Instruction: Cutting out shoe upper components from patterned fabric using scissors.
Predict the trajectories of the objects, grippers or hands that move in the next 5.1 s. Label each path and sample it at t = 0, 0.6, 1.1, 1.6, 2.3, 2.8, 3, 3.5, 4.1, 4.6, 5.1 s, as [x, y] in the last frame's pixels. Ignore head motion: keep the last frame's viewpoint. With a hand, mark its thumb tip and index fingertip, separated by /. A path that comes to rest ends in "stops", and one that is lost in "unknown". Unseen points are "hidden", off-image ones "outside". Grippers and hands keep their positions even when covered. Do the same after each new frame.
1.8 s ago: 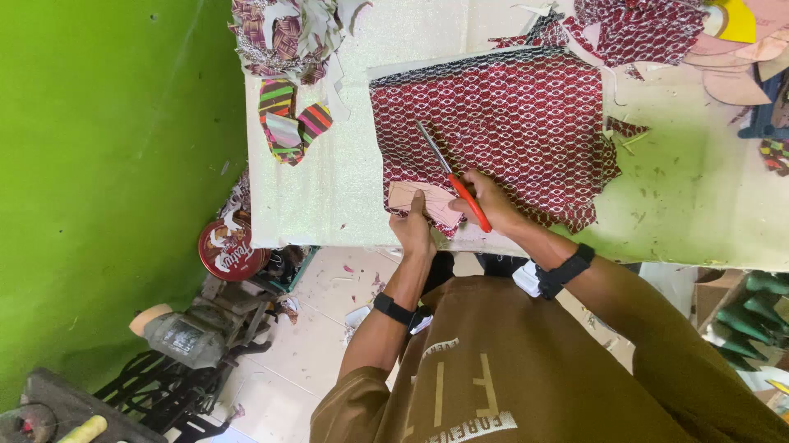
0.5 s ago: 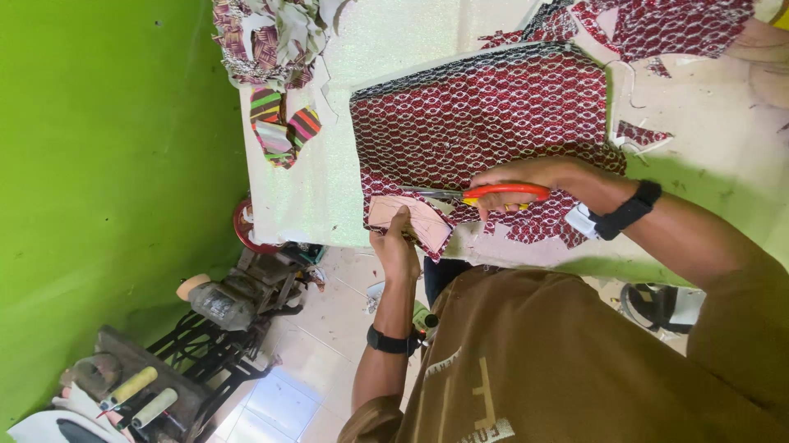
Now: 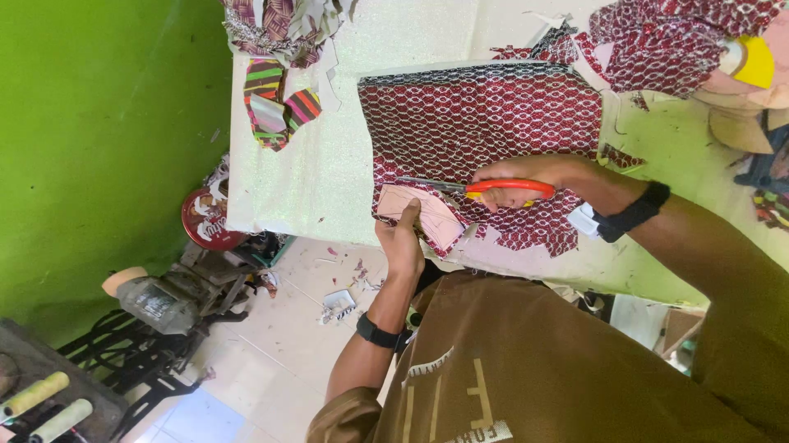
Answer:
orange-handled scissors: [471, 188] [470, 189] [458, 188] [449, 185] [440, 187] [436, 184] [436, 173] [512, 174] [600, 233] [608, 224] [574, 250]
pink template with patterned fabric piece: [422, 214] [421, 220] [419, 222] [420, 222] [420, 224] [428, 228] [424, 226] [452, 183] [536, 223] [519, 201] [521, 218]
left hand: [414, 202]/[404, 189] [416, 209]/[408, 195] [418, 209]/[411, 197] [417, 211]/[412, 199] [420, 214]/[415, 199] [430, 219]/[426, 206] [422, 215]/[419, 203] [452, 171]/[448, 157] [522, 192]/[536, 201] [480, 172]/[492, 180] [513, 198]/[524, 198]
right hand: [480, 193]/[481, 204] [485, 211]/[476, 197] [471, 211]/[465, 196] [464, 208]/[457, 189] [463, 201]/[449, 197] [455, 212]/[448, 188] [453, 209]/[441, 183] [490, 215]/[507, 181] [555, 258]/[584, 242] [557, 237]/[589, 229] [544, 263]/[580, 252]

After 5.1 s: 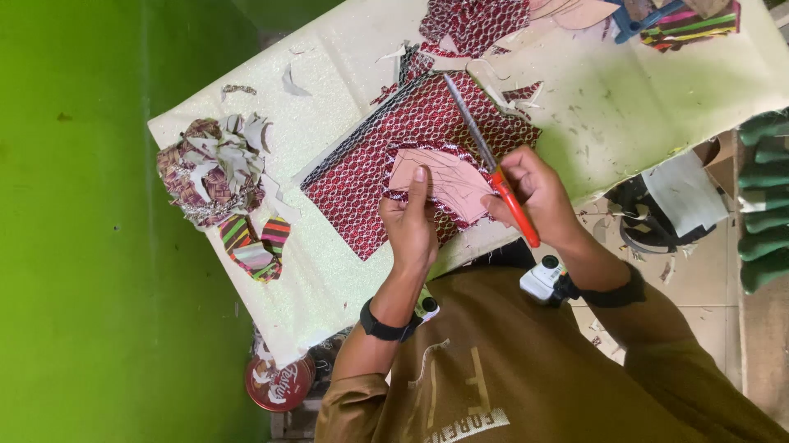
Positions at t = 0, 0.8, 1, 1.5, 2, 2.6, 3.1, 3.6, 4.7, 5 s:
orange-handled scissors: [496, 175] [577, 191] [606, 180] [633, 166] [625, 164] [635, 161] [634, 160] [638, 160] [632, 162] [625, 165]
pink template with patterned fabric piece: [440, 182] [501, 166] [541, 159] [563, 152] [563, 154] [559, 154] [562, 152] [565, 156] [574, 163] [570, 164]
left hand: [419, 174]/[428, 169] [490, 146]/[496, 150] [530, 140]/[534, 151] [547, 135]/[552, 162] [548, 136]/[553, 138] [542, 135]/[550, 151] [548, 133]/[555, 153] [549, 139]/[554, 166] [561, 144]/[569, 149] [559, 146]/[567, 159]
right hand: [486, 200]/[500, 174] [586, 223]/[564, 192] [616, 217]/[597, 178] [659, 206]/[635, 180] [676, 197]/[623, 179] [683, 207]/[640, 172] [683, 204]/[632, 175] [685, 207]/[639, 173] [681, 213]/[626, 172] [654, 208]/[628, 178]

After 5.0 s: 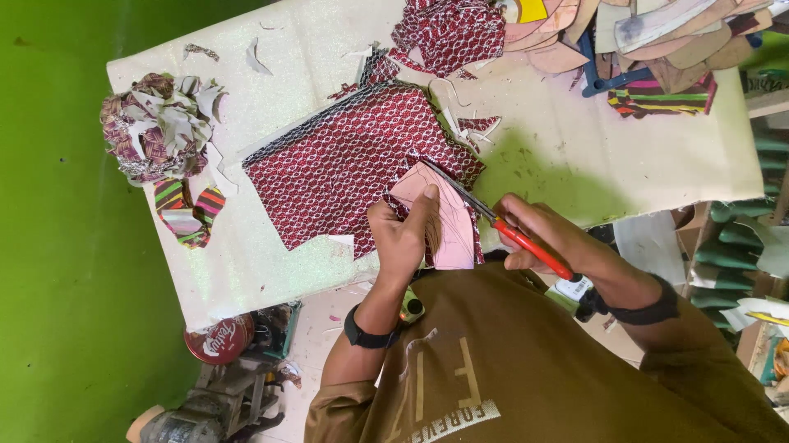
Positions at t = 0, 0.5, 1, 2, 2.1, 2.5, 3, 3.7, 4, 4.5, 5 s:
orange-handled scissors: [497, 221] [493, 219] [481, 217] [484, 212] [484, 211] [485, 209] [482, 209] [483, 209] [483, 210] [480, 208] [489, 202]
pink template with patterned fabric piece: [439, 212] [438, 214] [434, 215] [437, 219] [441, 221] [444, 220] [438, 222] [439, 224] [440, 228] stops
left hand: [431, 192]/[438, 206] [430, 194]/[437, 203] [428, 190]/[427, 187] [432, 191]/[434, 181] [438, 192]/[442, 183] [439, 192]/[435, 176] [434, 193]/[424, 168] [436, 194]/[428, 173] [438, 198]/[432, 173] [441, 203]/[436, 181] [439, 204]/[434, 181]
right hand: [504, 271]/[506, 233] [499, 270]/[499, 227] [496, 274]/[484, 220] [490, 266]/[489, 216] [489, 267]/[488, 215] [499, 266]/[488, 208] [499, 267]/[483, 207] [487, 259]/[493, 213] [494, 270]/[487, 213] [492, 273]/[484, 214] [506, 253]/[496, 209]

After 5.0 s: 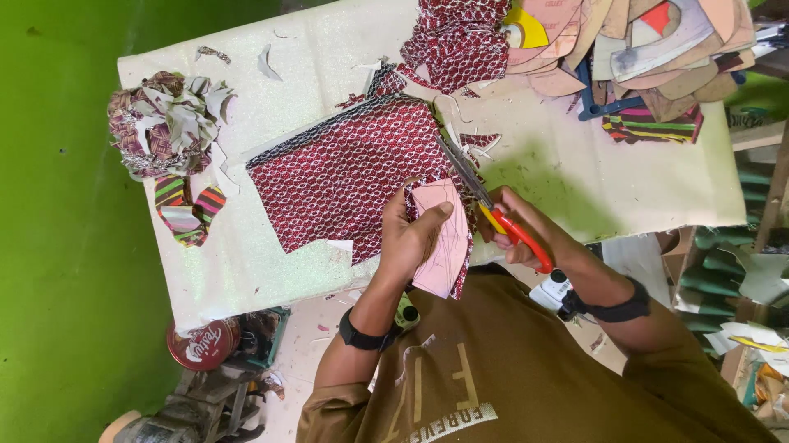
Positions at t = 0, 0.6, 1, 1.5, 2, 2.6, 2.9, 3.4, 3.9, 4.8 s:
orange-handled scissors: [492, 209] [502, 185] [478, 190] [401, 202] [394, 198] [383, 195] [403, 213] [390, 251] [362, 252] [359, 247]
pink template with patterned fabric piece: [443, 235] [441, 223] [409, 211] [344, 201] [344, 198] [337, 202] [311, 186] [290, 176] [291, 184] [283, 181]
left hand: [445, 207]/[442, 184] [443, 195]/[437, 178] [403, 185]/[398, 174] [323, 175]/[316, 165] [356, 206]/[340, 222] [359, 227]/[356, 232] [336, 207]/[314, 211] [320, 195]/[309, 203] [320, 203]/[310, 211] [313, 198]/[311, 202]
right hand: [508, 259]/[497, 218] [490, 214]/[510, 190] [473, 218]/[481, 199] [386, 238]/[402, 207] [376, 231]/[395, 202] [371, 228]/[388, 203] [394, 238]/[399, 220] [408, 236]/[377, 259] [368, 296]/[364, 254] [364, 306]/[364, 255]

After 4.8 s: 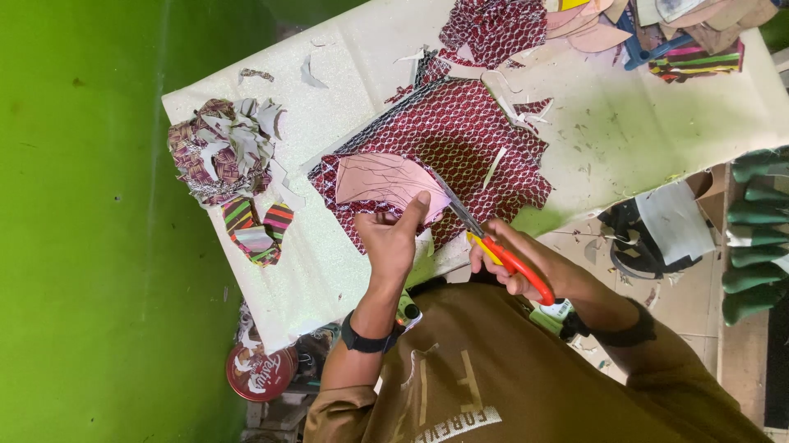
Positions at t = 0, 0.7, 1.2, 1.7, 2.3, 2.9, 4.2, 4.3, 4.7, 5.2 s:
pink template with patterned fabric piece: [390, 185] [390, 186] [387, 187] [390, 186] [392, 182] [396, 180] [407, 186] [408, 187] [409, 187] [413, 192]
left hand: [423, 196]/[419, 201] [424, 195]/[418, 194] [420, 196]/[414, 196] [423, 196]/[418, 193] [426, 197]/[412, 214] [430, 197]/[412, 224] [440, 210]/[429, 227] [439, 211]/[418, 234] [440, 214]/[423, 238] [443, 219]/[441, 212]
right hand: [513, 292]/[477, 245] [525, 295]/[474, 248] [501, 302]/[482, 248] [495, 297]/[478, 242] [488, 294]/[472, 231] [485, 287]/[475, 228] [497, 290]/[478, 220] stops

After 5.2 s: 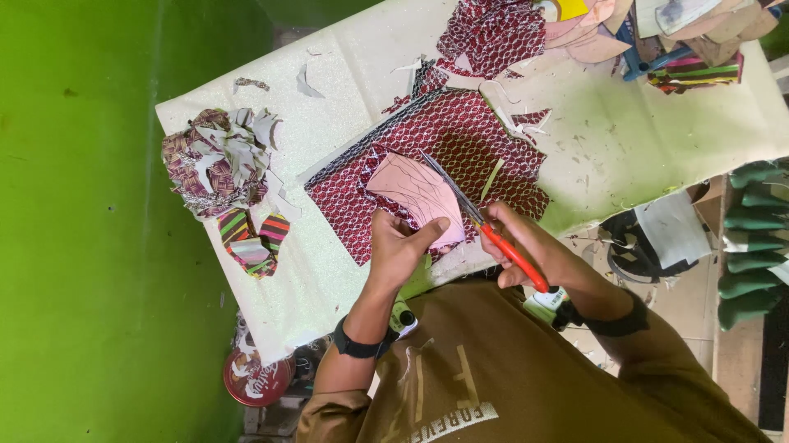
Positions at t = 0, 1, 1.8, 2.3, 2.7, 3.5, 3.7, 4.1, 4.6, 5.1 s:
orange-handled scissors: [482, 225] [510, 198] [489, 208] [486, 212] [519, 204] [611, 185] [656, 171] [714, 136] [661, 129] [638, 162]
pink template with patterned fabric piece: [417, 194] [430, 202] [457, 219] [455, 225] [464, 246] [541, 229] [564, 212] [583, 167] [563, 165] [513, 159]
left hand: [446, 221]/[444, 214] [448, 234]/[428, 229] [465, 231]/[460, 224] [450, 204]/[451, 199] [469, 221]/[472, 217] [519, 227]/[520, 220] [498, 200]/[512, 196] [610, 197]/[600, 170] [608, 163]/[597, 155] [557, 150]/[531, 136]
right hand: [500, 293]/[481, 223] [491, 243]/[499, 207] [474, 227]/[493, 197] [472, 234]/[490, 207] [499, 229]/[516, 201] [582, 209]/[606, 183] [615, 197]/[650, 173] [662, 156]/[707, 132] [621, 155]/[661, 135] [650, 197]/[617, 158]

